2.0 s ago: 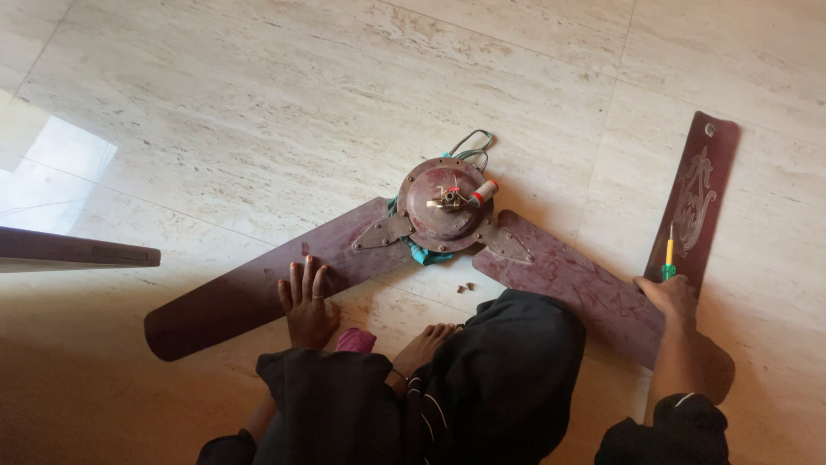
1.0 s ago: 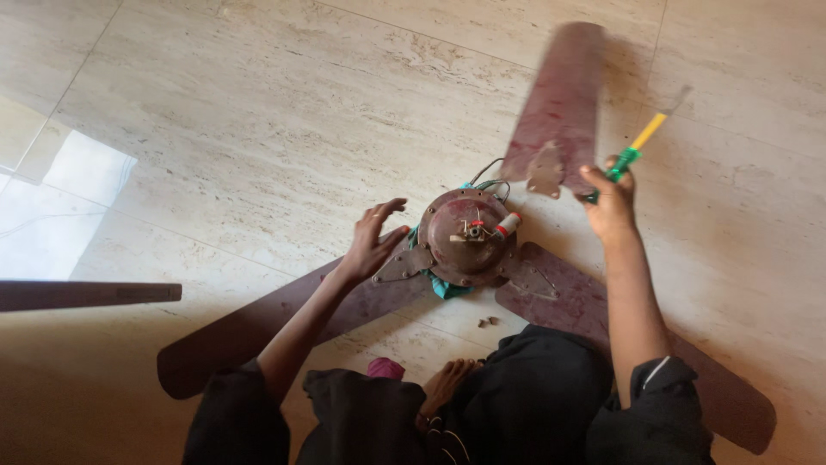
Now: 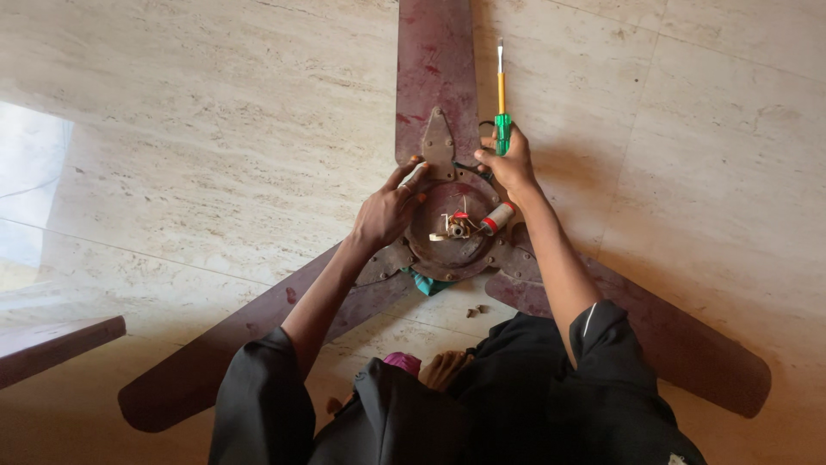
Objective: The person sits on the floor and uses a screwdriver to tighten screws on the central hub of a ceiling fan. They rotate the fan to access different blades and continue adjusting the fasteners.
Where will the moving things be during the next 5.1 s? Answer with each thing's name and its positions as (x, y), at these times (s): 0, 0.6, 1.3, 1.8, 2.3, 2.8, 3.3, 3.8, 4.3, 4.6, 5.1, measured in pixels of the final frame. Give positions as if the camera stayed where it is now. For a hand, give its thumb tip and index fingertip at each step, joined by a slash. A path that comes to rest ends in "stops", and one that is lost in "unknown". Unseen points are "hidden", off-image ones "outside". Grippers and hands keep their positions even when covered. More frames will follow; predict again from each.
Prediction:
green and yellow screwdriver: (502, 103) (525, 117) (600, 256) (584, 252) (546, 137) (513, 131) (500, 137) (496, 137) (490, 138) (486, 136) (604, 248)
maroon fan blade: (435, 62) (449, 88) (466, 136) (466, 136) (466, 136) (452, 110) (451, 113) (449, 114) (444, 116) (442, 116) (448, 132)
small metal screw: (471, 313) (471, 313) hidden hidden (433, 337) hidden hidden hidden hidden hidden hidden
left hand: (421, 199)/(427, 166) (427, 215)/(431, 180) (469, 356)/(485, 331) (457, 343)/(468, 336) (434, 338)/(445, 333) (430, 196)/(441, 180) (436, 198)/(445, 178) (421, 193)/(448, 170) (417, 198)/(453, 165) (433, 186)/(455, 157) (433, 173)/(459, 151)
right hand: (480, 152)/(494, 133) (503, 161)/(513, 141) (560, 268)/(575, 277) (545, 265)/(558, 274) (508, 168)/(524, 153) (472, 168)/(491, 159) (465, 173)/(488, 171) (461, 170)/(485, 172) (458, 169)/(481, 172) (458, 169)/(481, 171) (553, 251)/(565, 248)

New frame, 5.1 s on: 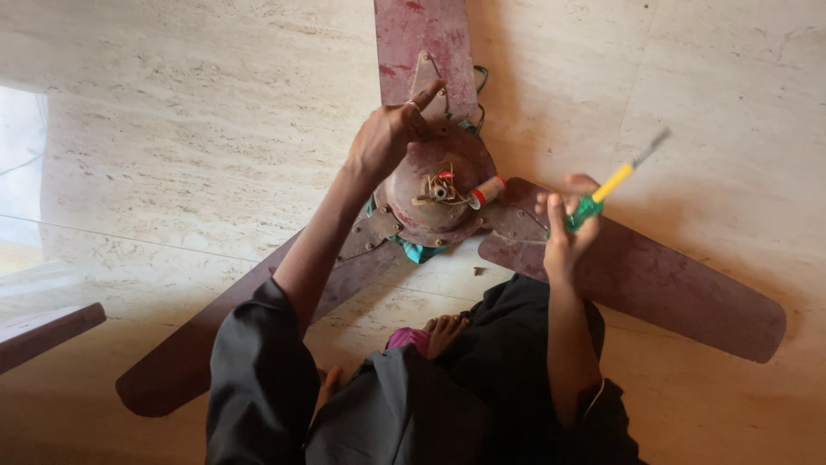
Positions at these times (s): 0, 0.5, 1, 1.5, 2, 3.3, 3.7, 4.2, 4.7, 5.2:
green and yellow screwdriver: (612, 183) (599, 191) (602, 184) (598, 181) (594, 179) (590, 178) (590, 172) stops
left hand: (412, 111)/(439, 81) (421, 132)/(437, 113) (421, 129)/(437, 106) (425, 133)/(438, 107) (414, 130)/(434, 99) (415, 130)/(429, 95) (410, 120)/(433, 91) (407, 120)/(434, 97) (410, 126)/(415, 101) (415, 128)/(400, 88)
right hand: (553, 190)/(567, 186) (548, 203)/(559, 212) (548, 201)/(561, 209) (547, 200)/(559, 208) (543, 200)/(556, 206) (541, 200)/(554, 205) (540, 197)/(552, 202) (540, 193)/(550, 192) stops

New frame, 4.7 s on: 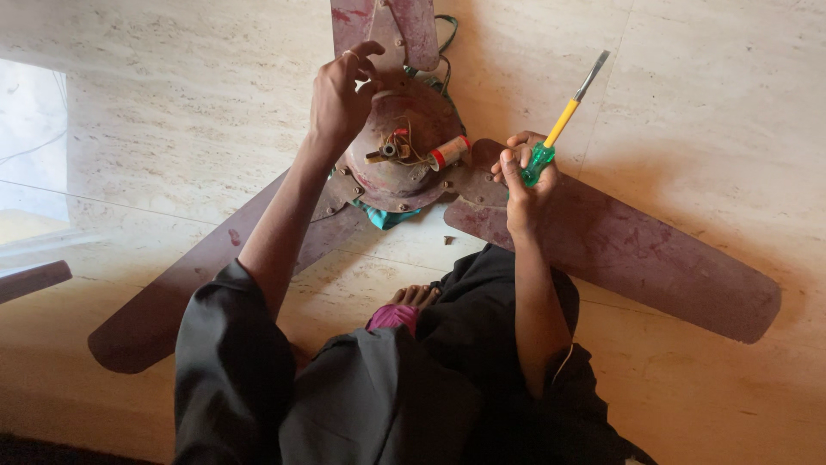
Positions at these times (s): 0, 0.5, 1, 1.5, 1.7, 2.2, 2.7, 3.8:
green and yellow screwdriver: (561, 123) (561, 120) (560, 116) (559, 112) (559, 110) (492, 46) outside outside
maroon fan blade: (383, 21) (383, 21) (383, 21) (380, 11) (380, 11) (380, 11) outside outside
left hand: (375, 79)/(377, 50) (380, 81)/(364, 37) (373, 76)/(361, 49) (378, 76)/(376, 63) (377, 73)/(380, 69) (385, 70)/(380, 66) (396, 73)/(392, 68) (411, 42)/(405, 35)
right hand: (506, 153)/(518, 159) (506, 152)/(517, 153) (505, 149)/(516, 154) (506, 146)/(519, 153) (505, 146)/(517, 148) (469, 101)/(480, 87) (437, 54)/(460, 54) outside/(490, 9)

